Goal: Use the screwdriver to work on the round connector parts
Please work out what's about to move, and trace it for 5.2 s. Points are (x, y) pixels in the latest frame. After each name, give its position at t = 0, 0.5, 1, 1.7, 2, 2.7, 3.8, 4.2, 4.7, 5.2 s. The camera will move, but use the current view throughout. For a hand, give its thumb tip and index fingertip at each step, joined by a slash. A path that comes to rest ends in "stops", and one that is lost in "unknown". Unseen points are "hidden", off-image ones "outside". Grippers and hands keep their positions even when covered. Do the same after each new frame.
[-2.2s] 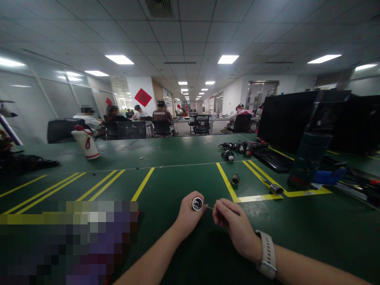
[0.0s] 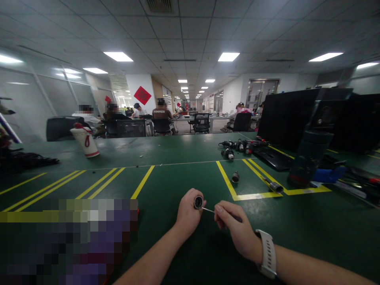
purple-handled screwdriver: (223, 214) (223, 213) (225, 211) (223, 205) (224, 206) (226, 211) (229, 205) (219, 200) (217, 198) (255, 167)
round metal connector: (198, 203) (198, 203) (200, 203) (204, 207) (203, 207) (203, 209) (200, 204) (205, 209) (209, 204) (249, 171)
left hand: (203, 202)/(203, 204) (202, 202)/(203, 205) (204, 204)/(205, 205) (206, 212)/(210, 209) (207, 211)/(209, 208) (208, 209)/(209, 211) (209, 206)/(206, 205) (209, 211)/(212, 206) (208, 212)/(214, 195) (205, 206)/(208, 187)
right hand: (215, 206)/(218, 225) (213, 204)/(216, 223) (217, 203)/(220, 222) (218, 195)/(222, 213) (218, 196)/(222, 214) (215, 203)/(221, 221) (223, 193)/(226, 211) (211, 209)/(212, 206) (216, 208)/(211, 201) (248, 171)/(250, 166)

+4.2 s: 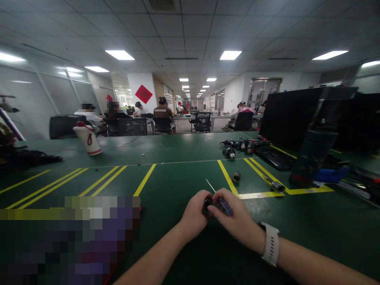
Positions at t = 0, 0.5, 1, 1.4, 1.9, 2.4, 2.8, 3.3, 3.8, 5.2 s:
purple-handled screwdriver: (220, 199) (219, 197) (257, 166) (250, 172) (257, 187) (267, 208) (220, 213) (210, 210) (217, 194) (217, 218)
round metal connector: (207, 207) (212, 203) (252, 170) (246, 177) stops
round metal connector: (277, 187) (277, 187) (277, 187) (277, 187) (273, 178) (263, 220) (215, 242) (206, 230) (202, 230) (191, 228)
left hand: (211, 210)/(213, 204) (209, 211)/(216, 193) (206, 205)/(210, 185) (208, 207)/(212, 189) (209, 207)/(212, 191) (222, 221)/(226, 201) (224, 249)/(223, 221) (210, 240)/(212, 222) (203, 226)/(202, 215) (198, 218)/(194, 221)
right hand: (212, 208)/(214, 204) (218, 207)/(213, 200) (250, 170)/(251, 166) (247, 176)/(248, 171) (264, 178)/(266, 174) (256, 210)/(256, 203) (211, 223)/(209, 212) (201, 226)/(199, 208) (216, 209)/(214, 186) (214, 211)/(212, 218)

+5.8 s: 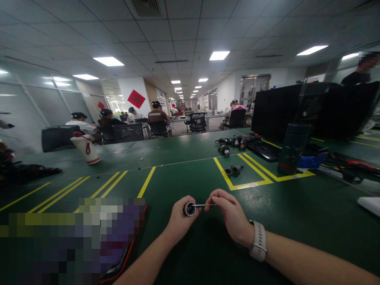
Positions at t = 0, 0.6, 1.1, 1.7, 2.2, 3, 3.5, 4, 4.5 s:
purple-handled screwdriver: (213, 205) (213, 205) (213, 206) (213, 206) (213, 206) (212, 215) (211, 209) (209, 208) (210, 214)
left hand: (201, 210)/(196, 212) (202, 209)/(195, 212) (202, 210)/(196, 213) (202, 210)/(196, 211) (202, 211)/(195, 213) (195, 207)/(192, 211) stops
right hand: (212, 198)/(209, 203) (211, 199)/(209, 203) (211, 199)/(210, 203) (211, 199)/(209, 202) (212, 200)/(209, 199) (207, 209)/(202, 213) (208, 204)/(204, 206) (208, 201)/(204, 201) (206, 210)/(201, 213)

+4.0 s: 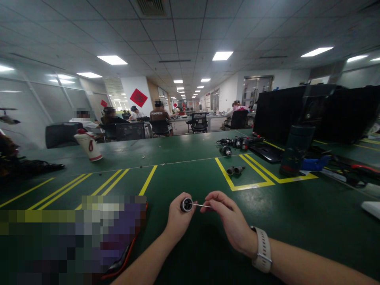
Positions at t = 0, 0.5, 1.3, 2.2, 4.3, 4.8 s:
purple-handled screwdriver: (211, 207) (212, 214) (214, 208) (210, 216) (252, 231) (229, 255)
round metal connector: (186, 204) (188, 205) (186, 204) (200, 216) (248, 239) (228, 271)
left hand: (196, 203)/(192, 208) (196, 204)/(192, 209) (199, 203)/(193, 207) (205, 222)/(209, 207) unknown
right hand: (210, 201)/(206, 201) (208, 209)/(203, 212) (216, 200)/(211, 201) (205, 224)/(202, 221) (251, 245)/(243, 236) (239, 284)/(223, 278)

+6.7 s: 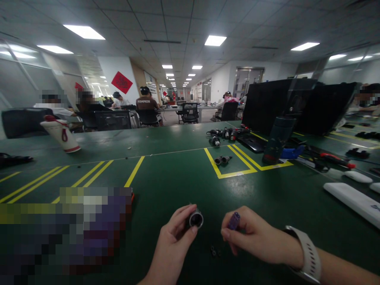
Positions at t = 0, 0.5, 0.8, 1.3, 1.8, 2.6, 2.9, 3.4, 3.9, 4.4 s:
purple-handled screwdriver: (233, 224) (229, 215) (228, 215) (231, 247) (227, 259) (229, 230) (223, 220) (229, 255) (219, 259) (219, 259)
round metal connector: (196, 220) (196, 222) (196, 221) (197, 225) (196, 230) (195, 227) (195, 226) (197, 228) (197, 232) (198, 232)
left hand: (198, 225)/(197, 207) (198, 227)/(197, 208) (198, 227)/(197, 209) (198, 229)/(198, 215) (198, 229)/(199, 220) (196, 227)/(197, 212) (195, 229)/(197, 212) (200, 230)/(200, 213) (201, 230)/(202, 218) (201, 229)/(202, 219)
right hand: (220, 236)/(226, 245) (215, 218)/(221, 228) (225, 204)/(225, 216) (223, 250)/(213, 255) (220, 258)/(213, 264) (215, 235)/(221, 249) (218, 207)/(220, 221) (224, 259)/(211, 261) (218, 271)/(211, 275) (215, 271)/(210, 272)

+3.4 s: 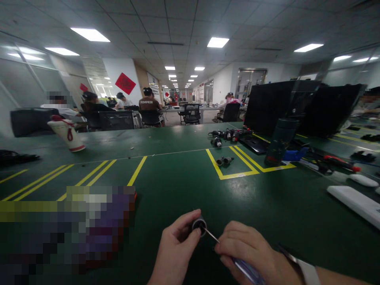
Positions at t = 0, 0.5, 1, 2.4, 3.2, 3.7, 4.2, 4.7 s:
purple-handled screwdriver: (232, 254) (222, 258) (221, 258) (231, 217) (226, 265) (225, 260) (221, 204) (227, 157)
round metal connector: (199, 227) (200, 232) (200, 232) (199, 224) (200, 231) (199, 232) (177, 185) (186, 174)
left hand: (202, 230)/(202, 213) (203, 229)/(204, 218) (203, 229)/(204, 218) (201, 227)/(198, 214) (200, 228)/(206, 218) (198, 227)/(206, 219) (179, 186)/(184, 182) (187, 174)/(186, 166)
right hand: (226, 259)/(214, 260) (220, 271)/(213, 274) (217, 270)/(212, 271) (231, 211)/(229, 223) (218, 266)/(210, 269) (223, 274)/(213, 277) (221, 209)/(208, 202) (222, 160)/(221, 155)

